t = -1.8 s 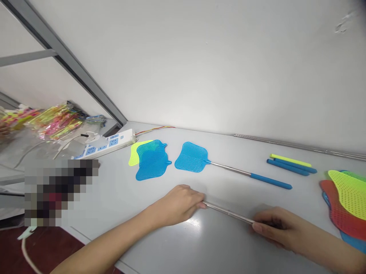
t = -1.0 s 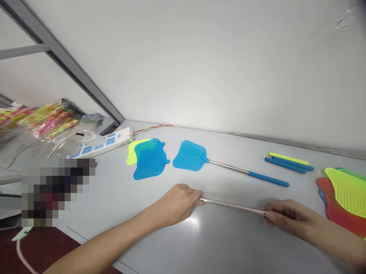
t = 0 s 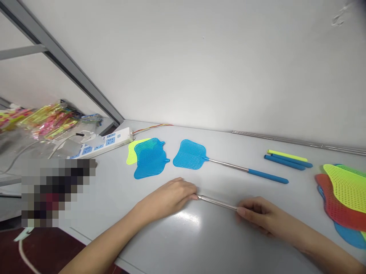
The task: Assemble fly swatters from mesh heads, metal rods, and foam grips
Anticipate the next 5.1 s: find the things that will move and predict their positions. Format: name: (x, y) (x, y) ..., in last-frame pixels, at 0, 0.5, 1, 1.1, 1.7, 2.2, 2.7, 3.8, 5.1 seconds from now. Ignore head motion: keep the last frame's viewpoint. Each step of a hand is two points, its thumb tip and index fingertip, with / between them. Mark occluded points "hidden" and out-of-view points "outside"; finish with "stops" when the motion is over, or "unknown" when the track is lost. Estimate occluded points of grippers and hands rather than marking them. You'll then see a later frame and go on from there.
blue fly swatter with blue grip: (226, 164) (226, 164) (226, 164) (226, 164) (228, 165) (235, 163) (238, 172) (226, 196) hidden
left hand: (200, 197)/(193, 205) (205, 204)/(198, 210) (206, 205)/(199, 213) (206, 205)/(198, 212) (199, 195)/(194, 190) (179, 164)/(185, 148) (178, 171)/(189, 156) (198, 182)/(198, 178) (175, 167)/(176, 155)
right hand: (234, 210)/(242, 225) (238, 207)/(246, 224) (242, 212)/(253, 225) (244, 212)/(253, 223) (262, 178)/(258, 172) (271, 181)/(263, 175) (280, 187)/(271, 186) (253, 204)/(261, 218) unknown

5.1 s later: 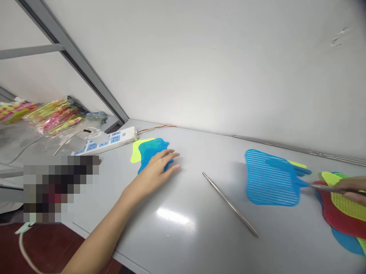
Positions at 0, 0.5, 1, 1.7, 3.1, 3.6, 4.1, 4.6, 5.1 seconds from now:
short telescopic metal rod: (230, 204) (230, 204) (230, 204) (228, 190) (227, 193) (228, 193) (229, 193) (239, 188) (246, 200)
blue mesh swatter head: (154, 161) (154, 161) (168, 163) (178, 173) (175, 181) (175, 181) (177, 184) (179, 187) (177, 198)
left hand: (179, 166)/(181, 156) (169, 163)/(171, 161) (181, 167)/(183, 166) (194, 183)/(197, 182) unknown

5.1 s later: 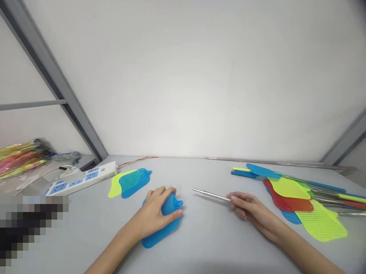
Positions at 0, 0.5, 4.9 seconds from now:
blue mesh swatter head: (163, 219) (145, 215) (160, 219)
left hand: (180, 212)/(177, 198) (167, 201)/(164, 199) (189, 236)/(187, 234)
right hand: (232, 196)/(226, 198) (228, 203)/(219, 202) unknown

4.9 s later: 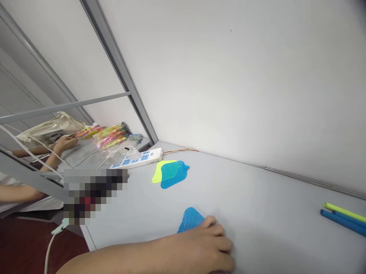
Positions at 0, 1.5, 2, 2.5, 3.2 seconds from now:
short telescopic metal rod: hidden hidden outside (257, 271) (244, 224)
blue mesh swatter head: (192, 230) (189, 242) (180, 256) (177, 247) (182, 210)
blue foam grip: (344, 223) (344, 223) (344, 223) (344, 223) (363, 233)
left hand: outside outside outside outside/(223, 267) (222, 222)/(224, 226)

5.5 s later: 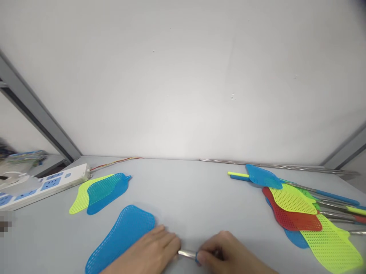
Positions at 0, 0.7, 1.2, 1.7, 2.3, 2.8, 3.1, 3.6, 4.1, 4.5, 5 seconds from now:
short telescopic metal rod: (188, 254) (206, 215) (205, 223) (212, 205) (292, 183) hidden hidden hidden hidden hidden hidden
blue mesh swatter head: (123, 241) (153, 217) (154, 218) (156, 208) (255, 188) (255, 206) stops
blue mesh swatter head: (108, 192) (108, 192) (108, 192) (108, 192) (111, 194) (127, 204) (135, 203) stops
blue foam grip: (209, 260) (236, 218) (233, 227) (239, 216) (321, 194) hidden hidden hidden hidden hidden hidden
long telescopic metal rod: hidden hidden hidden hidden hidden hidden (264, 167) (264, 167) (266, 167) (263, 163) (250, 152)
left hand: (170, 253)/(176, 261) (161, 209)/(164, 202) (162, 210)/(160, 205) (152, 196)/(158, 193) (123, 198)/(119, 171) (139, 212)/(142, 180) (142, 210)/(143, 183) (144, 207)/(145, 181) (144, 207)/(145, 181) (143, 208)/(144, 181) (143, 211)/(145, 183)
right hand: (203, 259)/outside (223, 217)/(230, 229) (221, 222)/(230, 238) (231, 211)/(225, 205) (305, 192)/(298, 188) (254, 167)/(251, 167) (225, 163)/(224, 159) unknown

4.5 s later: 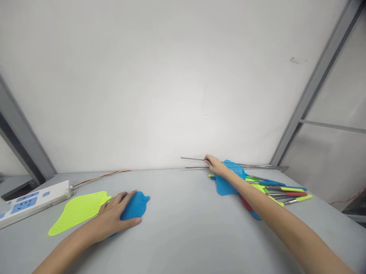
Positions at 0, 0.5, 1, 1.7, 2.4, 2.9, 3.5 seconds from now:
long telescopic metal rod: (230, 163) (217, 151) (249, 204) (230, 229) (227, 248) (222, 233) (228, 233)
left hand: (137, 215)/(135, 191) (138, 217)/(136, 193) (135, 196)/(138, 176) (155, 230)/(148, 241) (169, 254)/(162, 265) (155, 225)/(145, 235) (160, 230)/(144, 231)
right hand: (202, 163)/(200, 159) (193, 155)/(191, 154) (189, 194)/(190, 200) (202, 230)/(214, 248) (193, 250)/(201, 272) (211, 230)/(219, 247) (215, 230)/(225, 245)

